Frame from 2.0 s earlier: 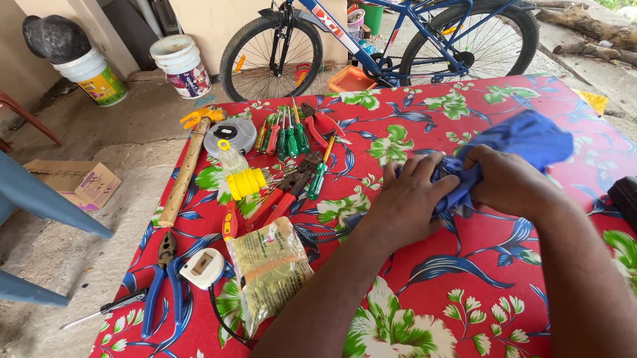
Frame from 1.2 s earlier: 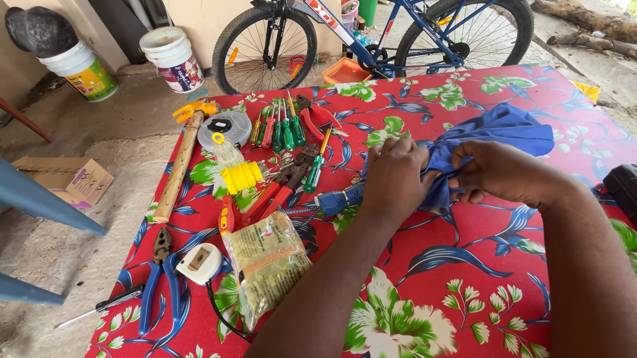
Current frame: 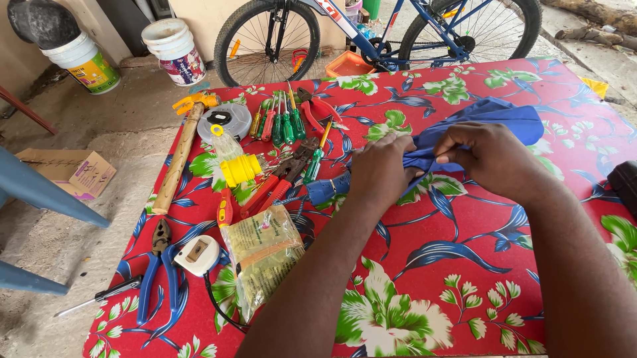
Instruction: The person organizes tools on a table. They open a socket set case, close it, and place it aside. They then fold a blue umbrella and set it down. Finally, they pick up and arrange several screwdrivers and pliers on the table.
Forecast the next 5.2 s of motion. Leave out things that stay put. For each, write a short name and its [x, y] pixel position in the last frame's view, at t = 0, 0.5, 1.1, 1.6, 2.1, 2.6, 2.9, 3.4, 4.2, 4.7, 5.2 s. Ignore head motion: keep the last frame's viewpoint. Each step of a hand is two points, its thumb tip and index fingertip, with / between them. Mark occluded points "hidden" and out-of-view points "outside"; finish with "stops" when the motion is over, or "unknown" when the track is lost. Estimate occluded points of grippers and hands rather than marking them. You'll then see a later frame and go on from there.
blue folding umbrella: [438, 144] [431, 142] [447, 156] [452, 165] [457, 171] [439, 146] [437, 149] [434, 147] stops
left hand: [421, 174]/[411, 148] [407, 170]/[407, 143] [428, 177]/[431, 171] [443, 155]/[423, 143] [447, 178]/[415, 170] [431, 165]/[424, 157] [423, 164]/[421, 160] [422, 162]/[406, 140] [411, 164]/[406, 143] [413, 164]/[408, 146] [414, 162]/[413, 153]
right hand: [445, 156]/[443, 151] [455, 153]/[448, 153] [449, 134]/[450, 130] [456, 144]/[452, 141] [453, 145]/[449, 142] [456, 152]/[449, 147] [455, 168]/[446, 165] [453, 178]/[443, 172] [444, 156]/[439, 151] [454, 154]/[446, 153] [451, 156]/[443, 153]

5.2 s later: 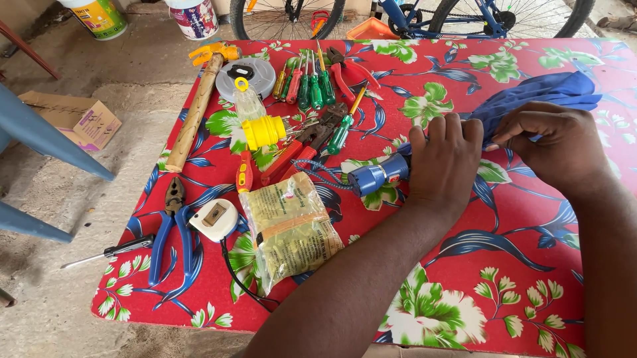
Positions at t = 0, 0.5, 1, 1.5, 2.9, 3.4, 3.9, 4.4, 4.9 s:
blue folding umbrella: [486, 124] [485, 123] [483, 122] [482, 125] [507, 124] [532, 86] outside outside outside
left hand: [464, 142]/[465, 132] [464, 145]/[465, 133] [460, 145]/[463, 138] [459, 147]/[459, 139] [467, 185]/[410, 150] [483, 154]/[448, 148] [556, 126]/[535, 105] [566, 141]/[540, 50] [558, 174]/[561, 72]
right hand: [506, 139]/[499, 135] [503, 140]/[496, 135] [497, 138]/[501, 134] [492, 137]/[494, 128] [505, 143]/[495, 164] [536, 92]/[511, 125] outside outside/[624, 30] [621, 26]/[607, 19]

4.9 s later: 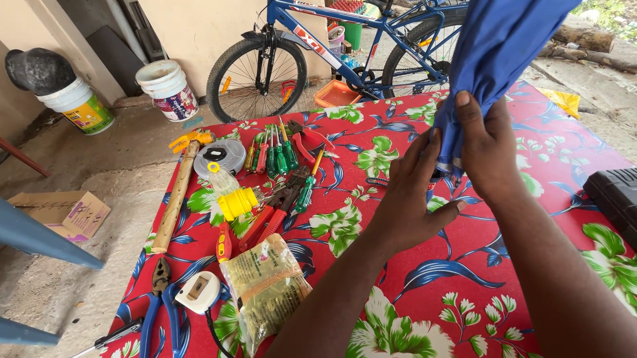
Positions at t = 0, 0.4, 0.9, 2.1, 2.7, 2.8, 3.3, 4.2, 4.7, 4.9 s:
blue folding umbrella: [478, 75] [464, 82] [450, 84] [396, 93] [339, 139] [339, 119] [339, 143] [323, 165] [316, 153] [314, 152]
left hand: [462, 205]/[436, 133] [456, 206]/[427, 131] [437, 167]/[401, 113] [405, 145]/[404, 129] [398, 173]/[404, 162] [389, 165]/[390, 149] [366, 157]/[375, 166] [377, 158]/[345, 154] [373, 153]/[333, 143] [373, 154]/[334, 146]
right hand: [466, 97]/[462, 89] [447, 103]/[453, 86] [470, 112]/[443, 98] [427, 136]/[411, 125] [428, 204]/[417, 137] [427, 206]/[425, 135] [420, 199]/[430, 126] [407, 192]/[398, 137] [394, 192]/[407, 159] [394, 191]/[404, 159]

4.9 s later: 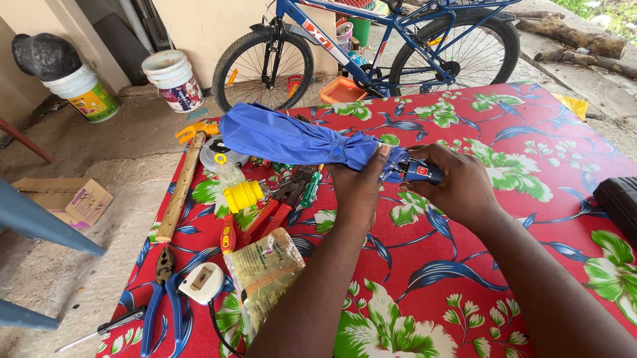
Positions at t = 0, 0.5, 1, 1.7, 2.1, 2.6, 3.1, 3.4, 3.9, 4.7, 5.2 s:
blue folding umbrella: [323, 146] [327, 143] [337, 141] [332, 141] [328, 144] [363, 93] [538, 89] [549, 104] [545, 115] [522, 104] [522, 104]
yellow-green plastic packet: [265, 276] [265, 276] [265, 276] [265, 276] [265, 276] [265, 276] [265, 276] [265, 276] [265, 276] [265, 276] [278, 283]
left hand: [384, 150]/[344, 141] [386, 153]/[350, 138] [396, 158]/[368, 140] [397, 155]/[361, 140] [389, 155]/[350, 141] [391, 154]/[356, 136] [429, 189]/[393, 155] [430, 192]/[395, 158] [427, 200]/[398, 167] [386, 202]/[386, 199] [254, 256]/[228, 281]
right hand: [404, 188]/[415, 156] [420, 166]/[413, 158] [426, 177]/[414, 167] [406, 193]/[423, 178] [398, 203]/[401, 145] [419, 158]/[437, 124] [559, 114]/[590, 114] [572, 134]/[597, 137] [570, 155]/[603, 150] [393, 190]/[395, 177] [345, 252]/[343, 236]

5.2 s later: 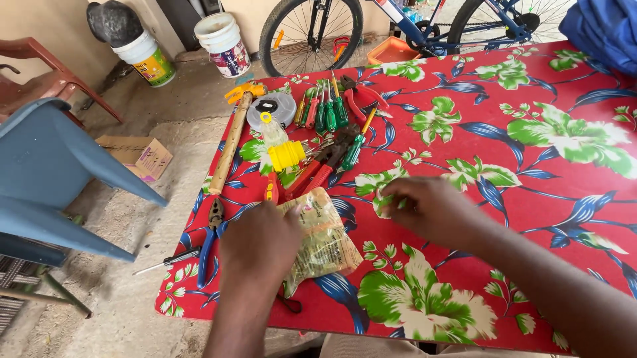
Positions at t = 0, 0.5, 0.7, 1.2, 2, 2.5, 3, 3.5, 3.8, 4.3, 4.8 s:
yellow-green plastic packet: [318, 237] [323, 236] [329, 235] [348, 237] [365, 235] [363, 234] [361, 234] [365, 231] [389, 222] [462, 168] [460, 164]
left hand: [297, 209]/[273, 230] [305, 221]/[275, 225] [316, 225]/[278, 221] [338, 230]/[305, 230] [363, 220]/[323, 206] [362, 215]/[327, 210] [362, 217]/[327, 212] [362, 217]/[329, 215] [385, 210]/[358, 203] [465, 150]/[428, 139] [487, 212]/[488, 146]
right hand: [388, 212]/[387, 196] [371, 235]/[361, 203] [374, 235]/[364, 207] [374, 232]/[371, 213] [434, 222]/[462, 236] [376, 268]/[388, 214] [409, 263]/[392, 221] [381, 267]/[388, 213] [401, 232]/[413, 203] [483, 149]/[498, 146] [500, 148]/[492, 151]

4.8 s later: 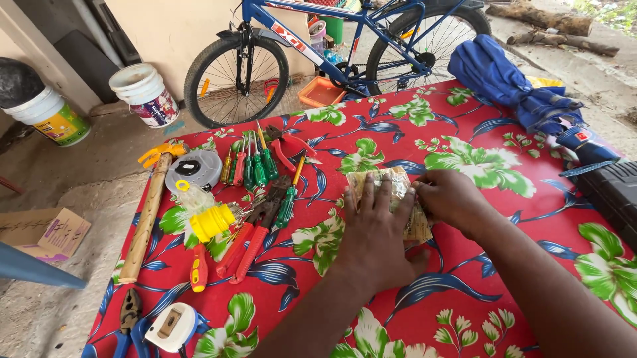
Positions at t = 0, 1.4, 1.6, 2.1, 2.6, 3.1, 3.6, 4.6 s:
yellow-green plastic packet: [388, 204] [377, 188] [376, 186] [370, 189] [368, 191] [364, 194] [367, 195] [374, 191]
left hand: [418, 253]/[407, 188] [356, 176]/[351, 172] [367, 188]/[344, 160] [357, 199]/[345, 172] [359, 198]/[347, 176] [361, 202]/[345, 173] [351, 181]/[348, 172] [337, 171]/[349, 174]
right hand: [419, 185]/[414, 187] [396, 174]/[397, 178] [396, 173]/[396, 174] [393, 180]/[405, 174] [378, 203]/[366, 180] [380, 200]/[371, 185] [386, 209]/[375, 201] [407, 164]/[404, 165]

